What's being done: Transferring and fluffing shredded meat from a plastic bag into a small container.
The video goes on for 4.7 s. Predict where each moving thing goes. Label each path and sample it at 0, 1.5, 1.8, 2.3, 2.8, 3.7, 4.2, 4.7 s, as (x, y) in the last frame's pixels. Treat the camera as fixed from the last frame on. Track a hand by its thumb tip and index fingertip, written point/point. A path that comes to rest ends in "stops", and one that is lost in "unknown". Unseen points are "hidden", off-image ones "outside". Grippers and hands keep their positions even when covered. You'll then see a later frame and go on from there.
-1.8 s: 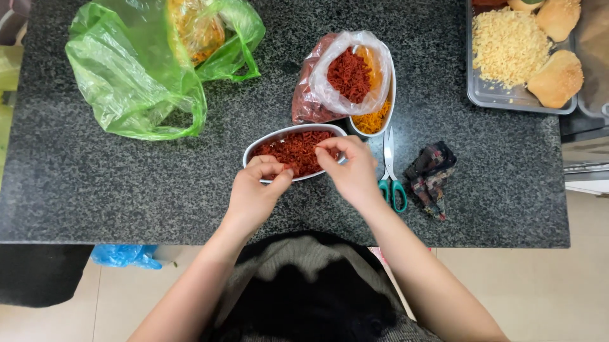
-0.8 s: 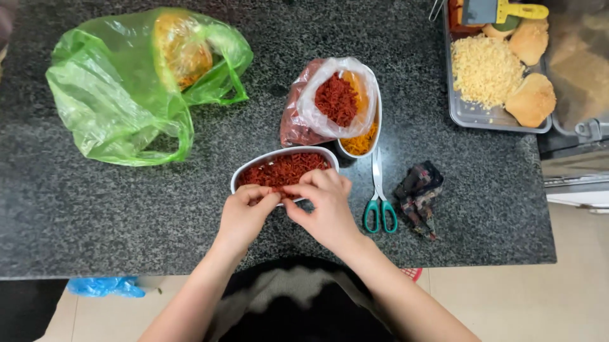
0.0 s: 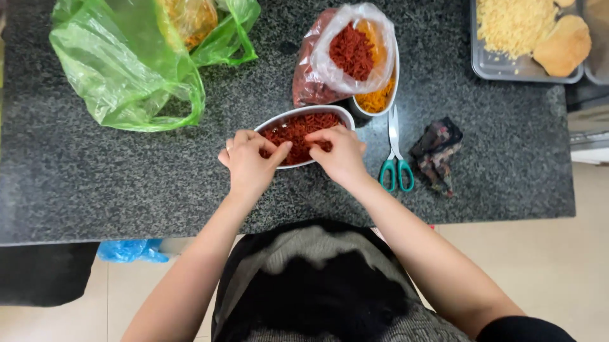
left hand: (287, 146)/(276, 154) (236, 185)/(240, 174) (260, 168)/(262, 156) (280, 153)/(279, 141) (283, 164)/(280, 152) (302, 143)/(300, 132) (288, 148)/(289, 144) (279, 144)/(284, 140)
right hand: (312, 149)/(310, 141) (303, 159)/(310, 163) (295, 158)/(304, 162) (322, 142)/(325, 141) (360, 75)/(364, 61) (308, 145)/(310, 138) (308, 145)/(306, 138) (312, 135)/(308, 129)

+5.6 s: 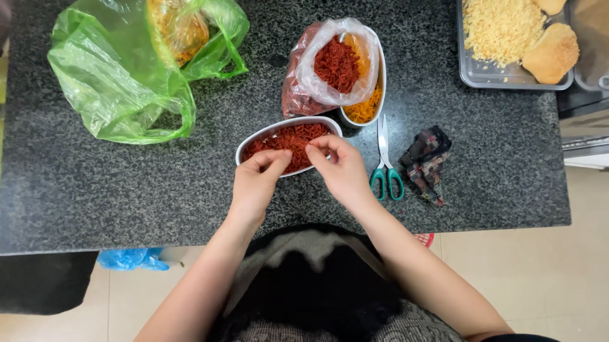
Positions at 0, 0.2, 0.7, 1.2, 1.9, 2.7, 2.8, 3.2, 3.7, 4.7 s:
right hand: (306, 152)/(306, 148) (300, 155)/(300, 151) (306, 148)/(305, 146) (305, 158)/(305, 155) (306, 149)/(303, 147) (306, 162)/(302, 162) (306, 163)/(303, 160) (317, 146)/(319, 153) (341, 100)/(341, 93) (320, 121)/(321, 118)

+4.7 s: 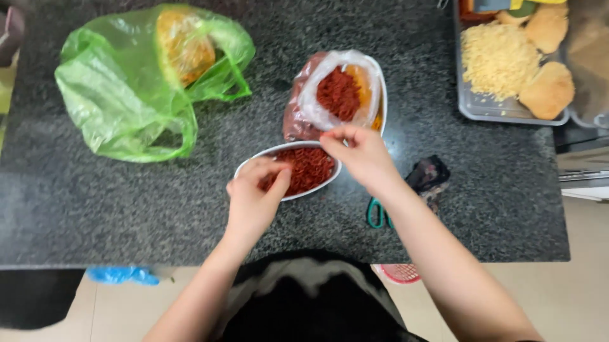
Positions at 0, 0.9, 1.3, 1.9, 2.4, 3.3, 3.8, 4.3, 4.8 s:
piece of red shredded meat: (321, 139) (291, 170) (293, 176) (293, 181) (295, 177) (294, 176) hidden hidden hidden
left hand: (287, 174)/(287, 168) (287, 175)/(286, 171) (291, 180)/(289, 180) (289, 182)/(289, 182) (289, 185)/(288, 186) (285, 179)/(279, 182) (273, 181)/(275, 175) (269, 183)/(274, 177) (283, 181)/(288, 175)
right hand: (321, 142)/(323, 139) (293, 170)/(289, 168) (294, 180)/(295, 176) (295, 185)/(294, 181) (300, 181)/(297, 178) (301, 174)/(309, 171) (344, 90)/(346, 87) (345, 105)/(351, 101) (354, 112)/(362, 113)

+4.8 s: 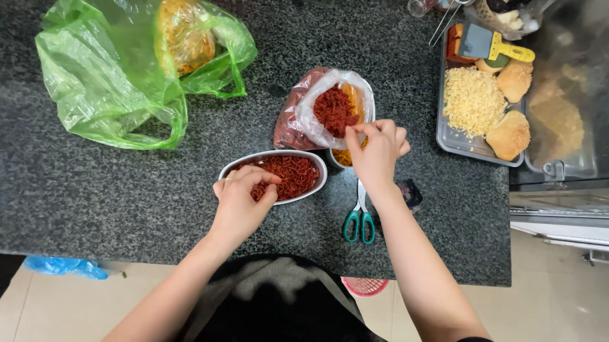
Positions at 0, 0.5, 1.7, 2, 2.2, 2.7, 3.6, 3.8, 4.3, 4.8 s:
strip of red shredded meat: hidden hidden (347, 95) (317, 133) (293, 172) (290, 178) (298, 180) (291, 183) (291, 185) (299, 178)
left hand: (274, 189)/(279, 183) (268, 190)/(274, 184) (263, 192)/(268, 188) (267, 183)/(274, 173) (280, 188)/(281, 165) (279, 185)/(280, 181) (277, 182)/(275, 170) (282, 190)/(285, 183) (284, 191)/(284, 185) (270, 182)/(272, 178)
right hand: (347, 130)/(354, 132) (348, 96)/(350, 88) (356, 97)/(360, 97) (327, 135)/(326, 131) (297, 179)/(298, 173) (297, 183)/(297, 181) (304, 185)/(305, 181) (295, 189)/(298, 186) (295, 190)/(297, 188) (307, 181)/(309, 180)

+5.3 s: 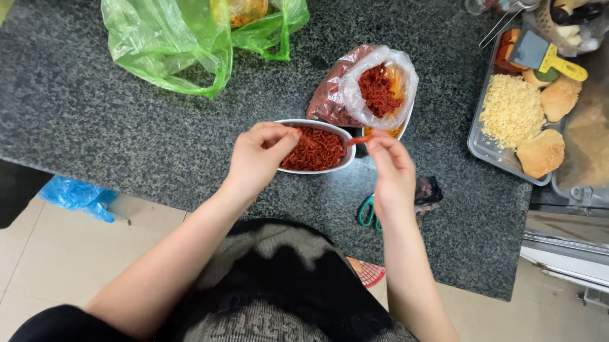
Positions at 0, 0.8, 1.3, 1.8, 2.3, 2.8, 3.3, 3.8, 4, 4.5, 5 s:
strip of red shredded meat: (359, 141) (374, 108) (312, 145) (313, 148) (317, 149) (315, 146) (325, 139) (311, 144) (316, 143) (312, 141) (319, 146)
left hand: (296, 140)/(298, 133) (297, 148)/(297, 144) (309, 150)/(305, 147) (307, 148)/(302, 151) (314, 152)/(309, 150) (312, 149)/(311, 148) (296, 142)/(296, 139) (302, 150)/(306, 144) (309, 145)/(312, 140) (311, 151)/(311, 148) (307, 150)/(307, 149)
right hand: (367, 143)/(366, 143) (371, 111)/(375, 112) (314, 150)/(314, 146) (315, 154)/(314, 149) (319, 155)/(318, 152) (318, 153)/(317, 149) (328, 145)/(326, 138) (315, 151)/(312, 149) (321, 142)/(316, 142) (314, 151)/(316, 144) (332, 145)/(332, 144)

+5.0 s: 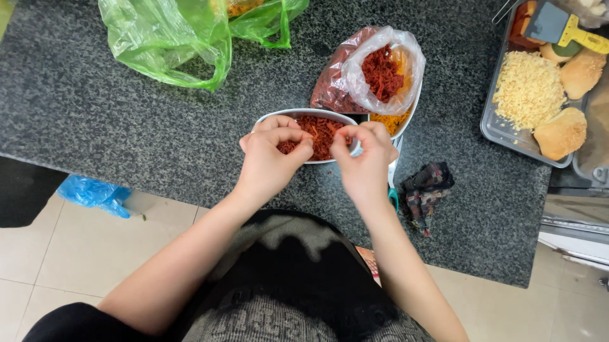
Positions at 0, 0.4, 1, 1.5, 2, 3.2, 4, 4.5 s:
strip of red shredded meat: hidden hidden hidden hidden (382, 68) (324, 138) (347, 144) (318, 130)
left hand: (311, 143)/(311, 142) (304, 141)/(308, 137) (290, 142)/(294, 133) (288, 144)/(293, 137) (286, 144)/(292, 137) (316, 147)/(318, 135) (304, 129)/(300, 131) (298, 117)/(302, 109)
right hand: (336, 137)/(337, 136) (334, 133)/(338, 134) (321, 144)/(330, 147) (364, 86)/(371, 87) (380, 75)/(382, 70) (327, 144)/(327, 139) (356, 146)/(355, 141) (322, 134)/(324, 127)

